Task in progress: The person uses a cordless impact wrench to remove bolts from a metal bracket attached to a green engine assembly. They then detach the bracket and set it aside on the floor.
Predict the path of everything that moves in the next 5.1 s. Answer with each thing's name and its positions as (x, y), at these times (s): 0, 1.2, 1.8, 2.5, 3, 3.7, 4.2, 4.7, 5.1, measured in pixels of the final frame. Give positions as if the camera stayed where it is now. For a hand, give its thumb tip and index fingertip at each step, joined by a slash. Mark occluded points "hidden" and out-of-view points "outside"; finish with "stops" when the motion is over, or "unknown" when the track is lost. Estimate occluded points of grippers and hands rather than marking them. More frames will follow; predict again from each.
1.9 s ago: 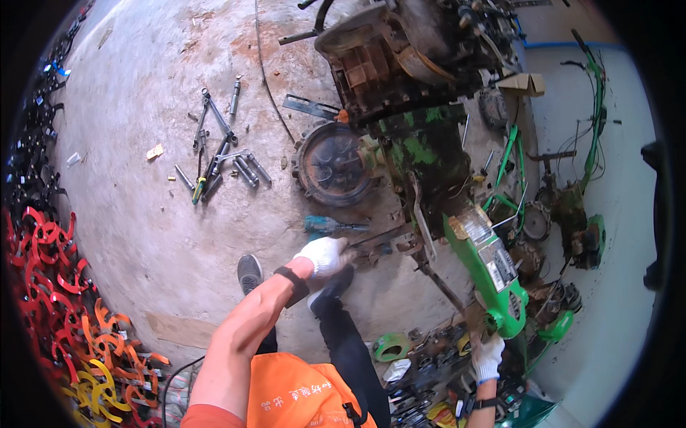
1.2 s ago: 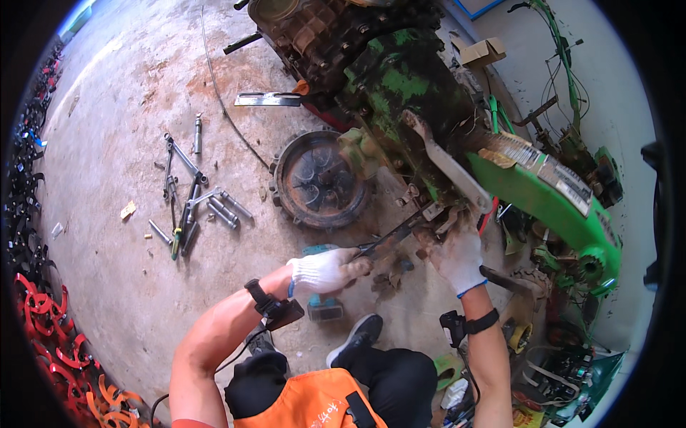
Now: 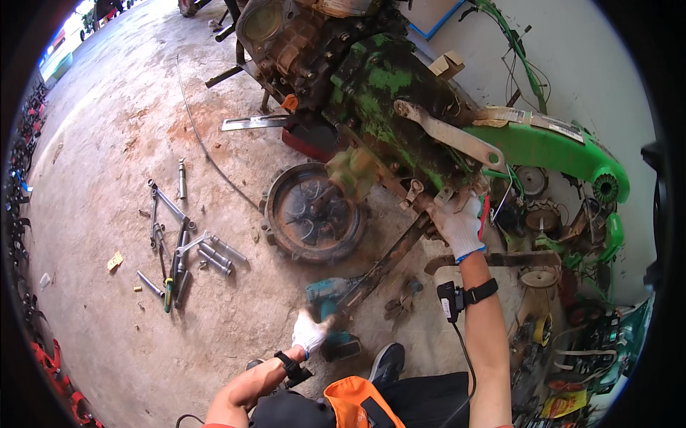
teal cordless impact wrench: (330, 295) (315, 237) (327, 235) (309, 217) (319, 232) (318, 232) (317, 231) (311, 229) (296, 234)
left hand: (336, 316)/(315, 308) (336, 260)/(335, 249) (337, 254)/(333, 225) (319, 243)/(326, 224) (336, 249)/(336, 236) (334, 250)/(335, 244) (335, 250)/(336, 248) (339, 252)/(336, 254) (325, 254)/(318, 262)
right hand: (420, 198)/(448, 179) (431, 196)/(439, 181) (435, 196)/(435, 187) (433, 202)/(437, 191) (442, 209)/(450, 197) (430, 200)/(444, 189) (434, 200)/(443, 189) (428, 196)/(434, 184) (441, 201)/(440, 198)

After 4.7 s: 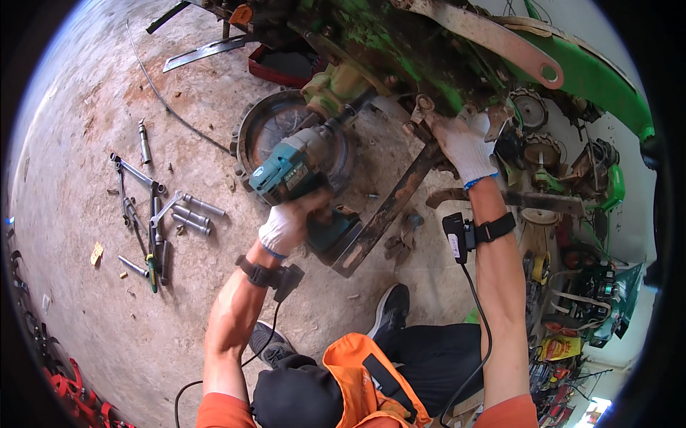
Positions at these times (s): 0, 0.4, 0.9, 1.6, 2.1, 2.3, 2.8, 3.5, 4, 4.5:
teal cordless impact wrench: (289, 168) (271, 176) (290, 169) (293, 174) (285, 168) (285, 169) (283, 167) (277, 181) (284, 174) (290, 176)
left hand: (327, 191)/(323, 194) (310, 196)/(303, 206) (326, 196)/(322, 200) (310, 186)/(313, 165) (325, 193)/(321, 188) (326, 193)/(322, 191) (324, 197)/(322, 196) (324, 213)/(322, 204) (322, 199)/(319, 198) (324, 196)/(320, 193)
right hand: (427, 119)/(433, 106) (442, 125)/(440, 122) (446, 128)/(445, 119) (438, 124)/(432, 113) (436, 124)/(428, 112) (437, 119)/(429, 108) (438, 116)/(430, 102) (426, 114)/(430, 108) (432, 113)/(442, 100) (426, 121)/(429, 116)

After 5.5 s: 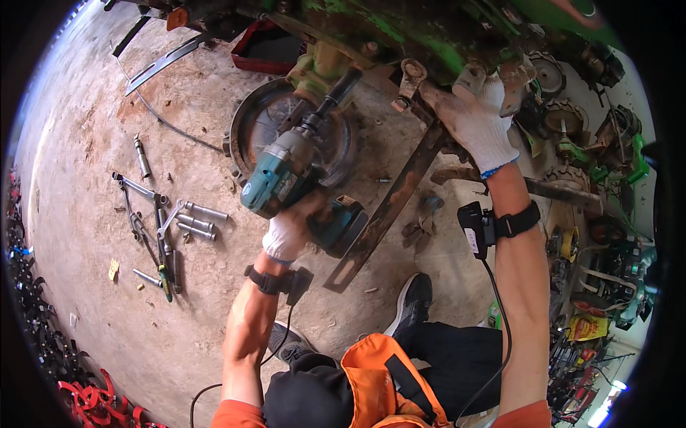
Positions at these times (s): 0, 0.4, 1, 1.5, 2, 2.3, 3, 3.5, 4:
teal cordless impact wrench: (280, 174) (282, 173) (278, 166) (274, 164) (265, 168) (269, 169) (275, 174) (282, 179) (289, 183)
left hand: (323, 197)/(321, 192) (328, 194)/(325, 188) (324, 201)/(327, 193) (311, 204)/(315, 197) (307, 203)/(312, 204) (312, 202)/(313, 191) (318, 196)/(314, 183) (315, 199)/(313, 194) (321, 199)/(318, 191)
right hand: (448, 110)/(433, 96) (439, 99)/(415, 82) (439, 156)/(443, 139) (364, 126)/(370, 96) (361, 117)/(355, 102) (364, 106)/(355, 95) (362, 108)/(363, 101) (362, 108)/(366, 97) (364, 116)/(371, 101)

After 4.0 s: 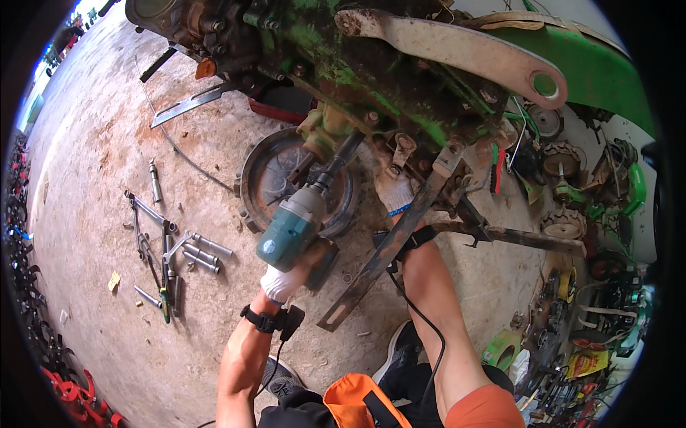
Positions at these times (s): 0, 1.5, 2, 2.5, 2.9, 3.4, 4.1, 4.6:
teal cordless impact wrench: (293, 229) (281, 223) (286, 226) (284, 226) (283, 225) (279, 229) (265, 270) (254, 299)
left hand: (322, 247)/(319, 239) (317, 247)/(316, 237) (325, 243)/(324, 242) (324, 247)/(323, 238) (322, 247)/(320, 238) (319, 251)/(318, 244) (300, 292)/(298, 277) (283, 322)/(283, 305)
right hand: (367, 169)/(375, 154) (370, 170)/(378, 157) (379, 176)/(386, 163) (368, 176)/(377, 160) (370, 180)/(379, 160) (370, 176)/(379, 153) (369, 172)/(373, 145) (367, 178)/(364, 152)

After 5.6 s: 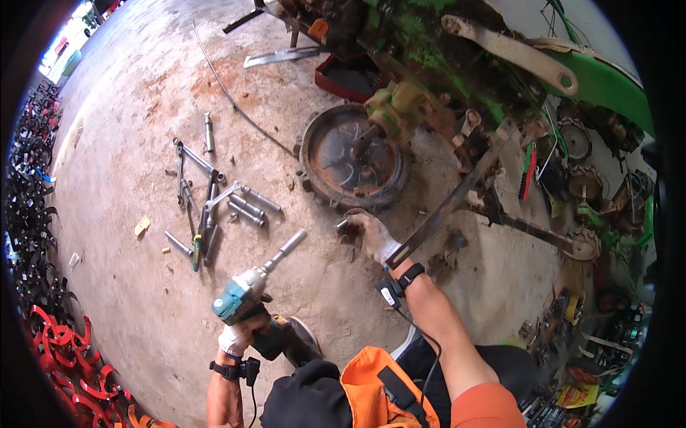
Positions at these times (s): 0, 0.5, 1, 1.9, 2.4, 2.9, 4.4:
teal cordless impact wrench: (241, 296) (254, 288) (318, 220) (357, 184) (359, 182) (357, 180) (376, 196)
short steel bolt: (343, 225) (367, 237) (389, 248) stops
left hand: (267, 316)/(267, 300) (274, 310)/(273, 298) (342, 243)/(341, 233) (374, 201)/(376, 188) (382, 205)/(382, 198) (380, 206)/(378, 194) (370, 205)/(371, 182)
right hand: (353, 216)/(345, 215) (395, 243)/(401, 232) (460, 219)/(459, 211) (463, 131)/(451, 121) (465, 135)/(450, 124) (465, 135)/(450, 123) (471, 140)/(455, 127)

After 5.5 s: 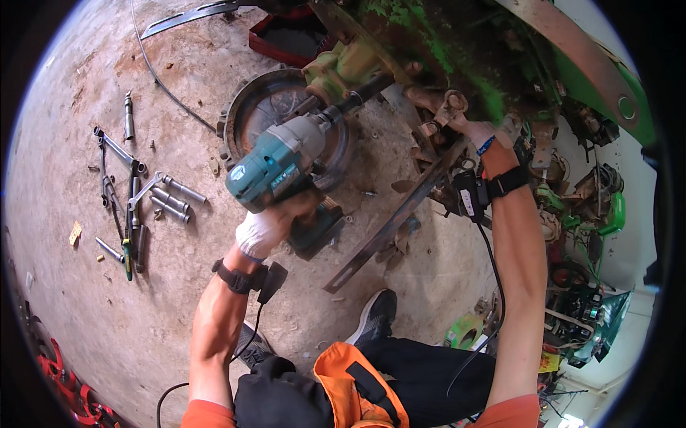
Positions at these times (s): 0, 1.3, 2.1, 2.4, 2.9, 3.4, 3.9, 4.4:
teal cordless impact wrench: (275, 164) (280, 165) (278, 169) (277, 174) (284, 197) (278, 191) (273, 170) (267, 189)
left hand: (312, 196)/(312, 201) (317, 197)/(315, 188) (316, 200)/(313, 186) (313, 202)/(311, 184) (294, 212)/(297, 189) (308, 215)/(309, 204) (310, 203)/(312, 203) (301, 217)/(301, 207)
right hand: (429, 113)/(410, 95) (434, 109)/(413, 91) (430, 113)/(411, 91) (430, 111)/(411, 90) (432, 113)/(413, 93) (433, 111)/(414, 93) (429, 107)/(410, 92) (417, 106)/(399, 92)

